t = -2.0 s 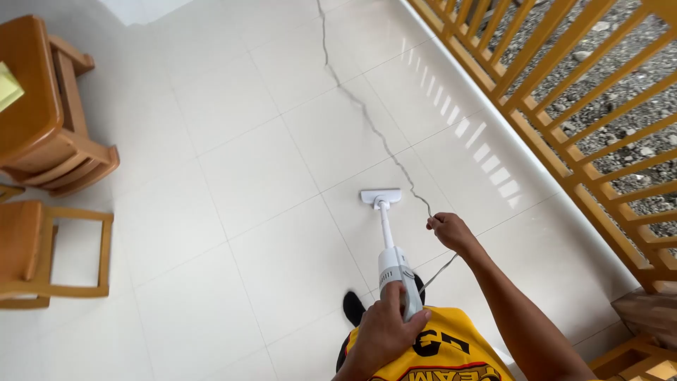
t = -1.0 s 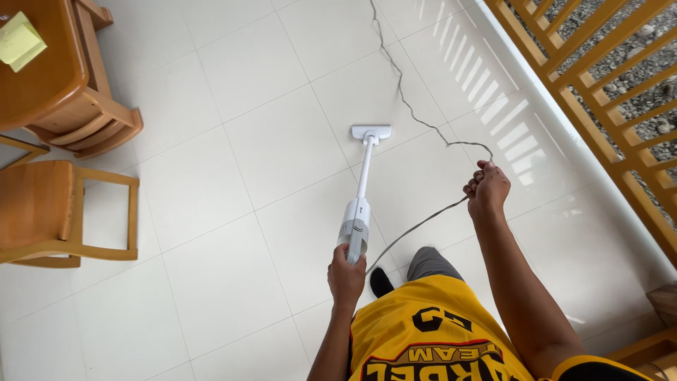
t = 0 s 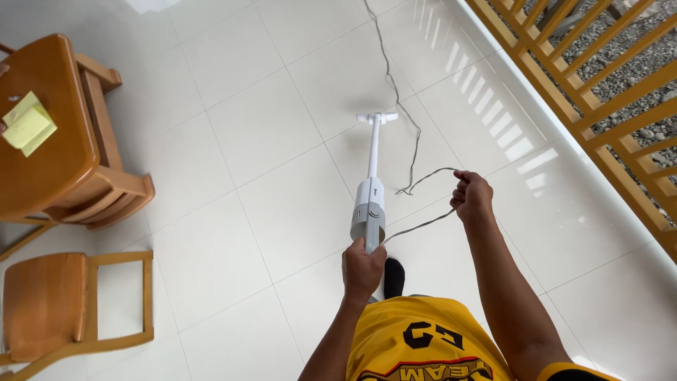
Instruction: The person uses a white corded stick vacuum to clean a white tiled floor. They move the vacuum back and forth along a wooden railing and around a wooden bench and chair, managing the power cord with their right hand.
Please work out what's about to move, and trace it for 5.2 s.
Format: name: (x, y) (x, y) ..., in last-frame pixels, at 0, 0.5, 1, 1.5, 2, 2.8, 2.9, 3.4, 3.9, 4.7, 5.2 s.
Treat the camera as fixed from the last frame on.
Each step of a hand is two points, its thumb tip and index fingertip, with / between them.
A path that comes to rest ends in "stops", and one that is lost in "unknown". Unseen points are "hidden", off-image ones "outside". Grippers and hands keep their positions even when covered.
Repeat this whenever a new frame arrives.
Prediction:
white stick vacuum: (371, 190) (410, 135) (420, 150) (423, 154) (420, 144) (417, 148) (415, 150) (416, 154) (422, 151) stops
grey power cord: (408, 190) (414, 92) (427, 101) (429, 106) (421, 101) stops
left hand: (381, 250)/(376, 256) (388, 181)/(381, 184) (396, 182)/(387, 184) (401, 184)/(397, 187) (398, 183)/(399, 174) (392, 185)/(389, 184) (390, 189)/(388, 187) (394, 195)/(389, 190) (396, 192)/(396, 190) (394, 193)/(394, 191) (399, 193)/(401, 190)
right hand: (468, 175)/(455, 172) (464, 147)/(454, 144) (476, 176)/(472, 174) (478, 189)/(478, 185) (465, 177)/(462, 172) (468, 177)/(468, 171) (467, 174)/(467, 170) (465, 175)/(465, 170) (467, 178)/(463, 173) (467, 183)/(464, 178) (470, 188)/(467, 182)

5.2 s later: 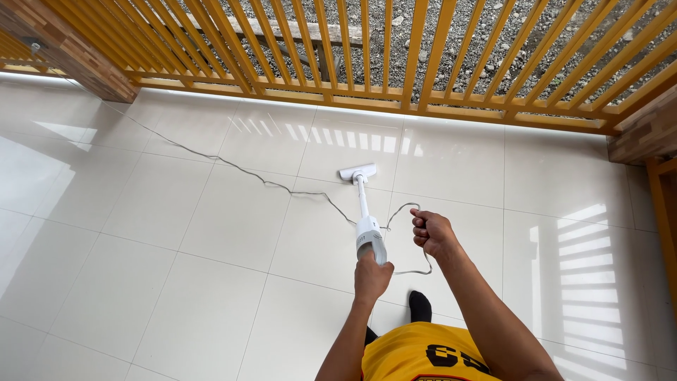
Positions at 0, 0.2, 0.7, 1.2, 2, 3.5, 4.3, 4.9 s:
white stick vacuum: (367, 224) (369, 225) (362, 228) (359, 228) (348, 230) (348, 230) (357, 242) (352, 238)
left hand: (383, 265)/(380, 261) (388, 266)/(383, 261) (376, 270)/(374, 264) (376, 267)/(365, 258) (366, 274)/(357, 278) (369, 268)/(363, 266) (385, 285)/(378, 284) (372, 280)/(369, 280)
right hand: (419, 214)/(412, 212) (419, 216)/(412, 214) (421, 216)/(414, 214) (420, 214)/(416, 212) (415, 216)/(409, 212) (407, 214)/(402, 211) stops

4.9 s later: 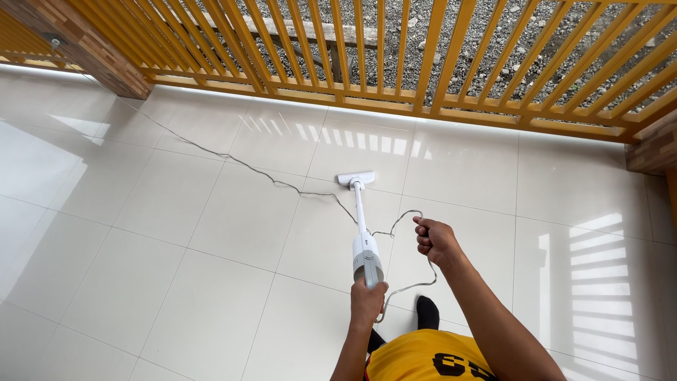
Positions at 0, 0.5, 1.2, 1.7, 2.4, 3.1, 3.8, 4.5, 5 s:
white stick vacuum: (364, 243) (365, 242) (364, 240) (363, 240) (364, 242) (363, 240) (352, 225) (336, 226) (338, 226)
grey power cord: (336, 198) (336, 198) (336, 198) (334, 199) (336, 198) (334, 199) (325, 192) (316, 193) (312, 192)
left hand: (383, 287)/(380, 287) (384, 284)/(380, 281) (381, 282)/(378, 279) (385, 280)/(375, 272) (389, 284)/(379, 283) (387, 280)/(373, 271) (374, 261)/(361, 257) (360, 269)/(346, 262) (363, 267)/(352, 263)
right hand: (422, 222)/(415, 218) (420, 223)/(414, 220) (421, 223)/(414, 219) (418, 223)/(410, 219) (423, 220)/(416, 217) (419, 220)/(413, 217) (404, 201)/(397, 198) (391, 224)/(386, 221) (394, 203)/(389, 200)

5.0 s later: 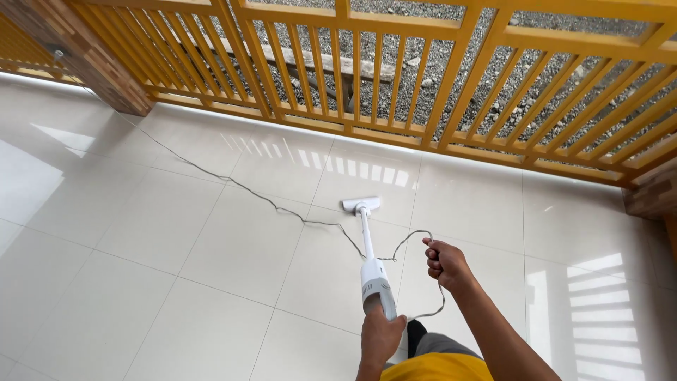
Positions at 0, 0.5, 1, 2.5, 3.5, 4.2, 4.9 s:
white stick vacuum: (372, 268) (373, 273) (351, 239) (263, 143) (259, 125) (268, 119) (250, 148)
grey power cord: (342, 228) (343, 225) (335, 212) (284, 126) (270, 122) (285, 120) (271, 140)
left hand: (403, 316)/(387, 310) (398, 323)/(384, 316) (364, 285)/(355, 287) (275, 171)/(274, 175) (275, 150)/(275, 154) (285, 139)/(282, 145) (260, 177)/(259, 181)
right hand: (432, 244)/(425, 241) (431, 248)/(424, 245) (402, 229)/(397, 227) (313, 125)/(310, 126) (300, 98)/(297, 100) (318, 94)/(313, 94) (311, 130)/(307, 129)

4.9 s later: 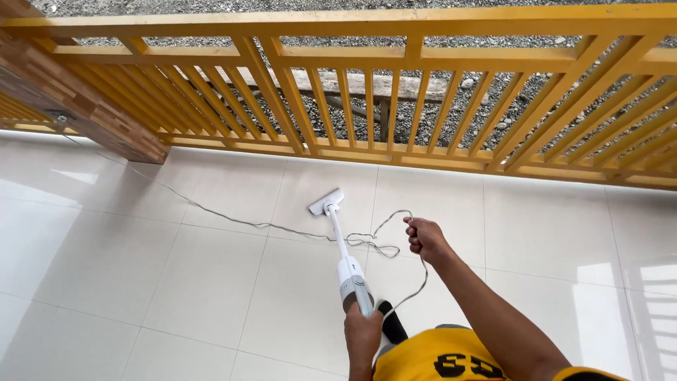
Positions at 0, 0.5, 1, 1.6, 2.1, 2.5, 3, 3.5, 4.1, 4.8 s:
white stick vacuum: (349, 267) (371, 299) (403, 371) (389, 364) outside outside outside stops
grey power cord: (363, 240) (387, 272) (406, 316) (393, 314) (370, 332) (366, 343) (358, 349) (360, 352) stops
left hand: (376, 312)/(370, 311) (395, 346)/(391, 346) outside outside outside outside outside outside outside outside
right hand: (413, 224)/(405, 221) (464, 265)/(456, 257) (472, 336)/(463, 327) (452, 353)/(443, 343) (454, 353)/(444, 343) (453, 359)/(443, 351) outside outside outside outside

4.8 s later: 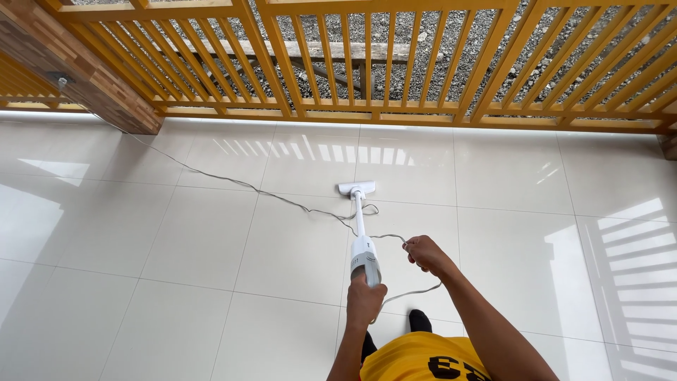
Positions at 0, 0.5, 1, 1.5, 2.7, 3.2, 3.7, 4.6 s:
left hand: (380, 287)/(374, 280) (376, 286)/(372, 284) (378, 287)/(374, 286) (380, 286)/(373, 276) (384, 291)/(377, 289) (381, 292)/(374, 293) (377, 300)/(369, 302) (380, 292)/(373, 288)
right hand: (407, 247)/(407, 255) (410, 242)/(403, 245) (414, 242)/(406, 245) (414, 242)/(407, 245) (419, 249)/(410, 249) (420, 253)/(411, 252) (410, 248)/(401, 248) (413, 249)/(403, 250)

